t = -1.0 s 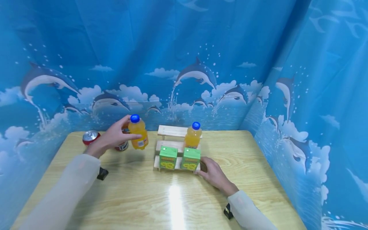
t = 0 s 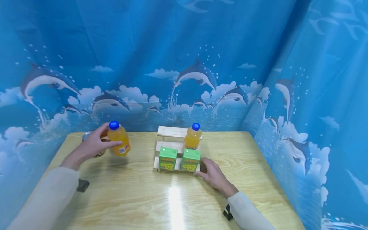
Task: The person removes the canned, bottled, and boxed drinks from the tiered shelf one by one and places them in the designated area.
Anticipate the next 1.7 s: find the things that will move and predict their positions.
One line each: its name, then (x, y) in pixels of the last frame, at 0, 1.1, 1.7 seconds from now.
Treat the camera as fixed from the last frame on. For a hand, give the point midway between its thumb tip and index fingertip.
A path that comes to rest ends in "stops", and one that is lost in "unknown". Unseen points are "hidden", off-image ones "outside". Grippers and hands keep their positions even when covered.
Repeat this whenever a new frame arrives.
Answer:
orange drink bottle with blue cap: (118, 140) (98, 146) (91, 152)
left hand: (120, 132) (98, 138) (87, 141)

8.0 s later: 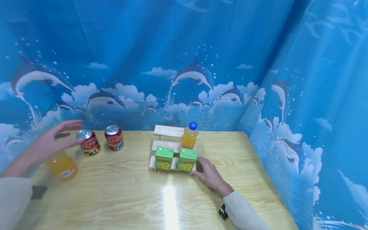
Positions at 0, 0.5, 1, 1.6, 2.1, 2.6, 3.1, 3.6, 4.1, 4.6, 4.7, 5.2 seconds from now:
left hand: (83, 128) (101, 124) (125, 125) (150, 126) (166, 126) (178, 127) (187, 128) (193, 130) stops

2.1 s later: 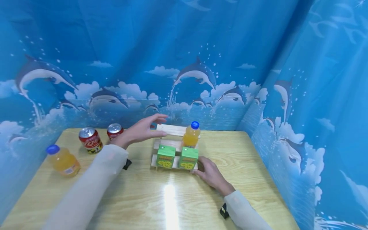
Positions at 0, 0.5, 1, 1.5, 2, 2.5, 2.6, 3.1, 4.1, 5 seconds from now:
orange drink bottle with blue cap: (192, 135) (192, 135) (192, 135) (192, 135) (193, 135) (192, 135) (192, 135) (192, 135) (183, 128) (158, 122)
left hand: (168, 125) (180, 126) (189, 127) (195, 129) (196, 132) (196, 131) (195, 131) (195, 131) (185, 121) (159, 116)

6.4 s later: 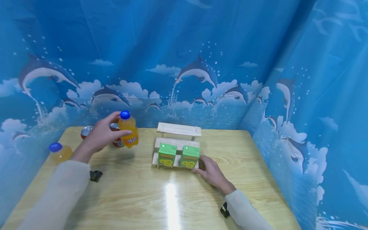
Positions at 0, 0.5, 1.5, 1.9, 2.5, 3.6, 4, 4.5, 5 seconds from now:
orange drink bottle with blue cap: (128, 130) (117, 134) (103, 147) (103, 148) (101, 151) stops
left hand: (129, 122) (116, 125) (100, 136) (99, 138) (99, 141) (103, 129) (108, 125) (124, 124) (146, 133)

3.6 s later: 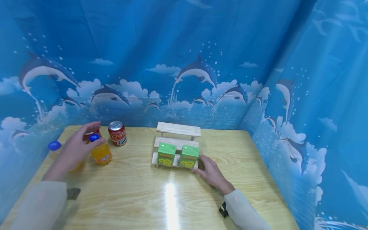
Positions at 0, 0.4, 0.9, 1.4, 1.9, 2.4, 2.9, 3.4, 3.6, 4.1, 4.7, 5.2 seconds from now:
green drink carton: (167, 155) (167, 155) (167, 155) (167, 155) (167, 155) (167, 155) (167, 155) (165, 155) (163, 154) (151, 151) (138, 146) (134, 146)
left hand: (103, 128) (108, 124) (123, 123) (146, 133) (164, 145) (171, 151) (170, 151) (169, 150) (166, 149) (154, 145) (142, 139) (137, 139)

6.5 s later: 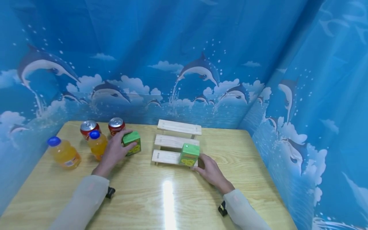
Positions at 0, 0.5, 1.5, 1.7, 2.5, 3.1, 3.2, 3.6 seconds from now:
left hand: (134, 136) (141, 132) (172, 142) (176, 144) (188, 150) (191, 152) stops

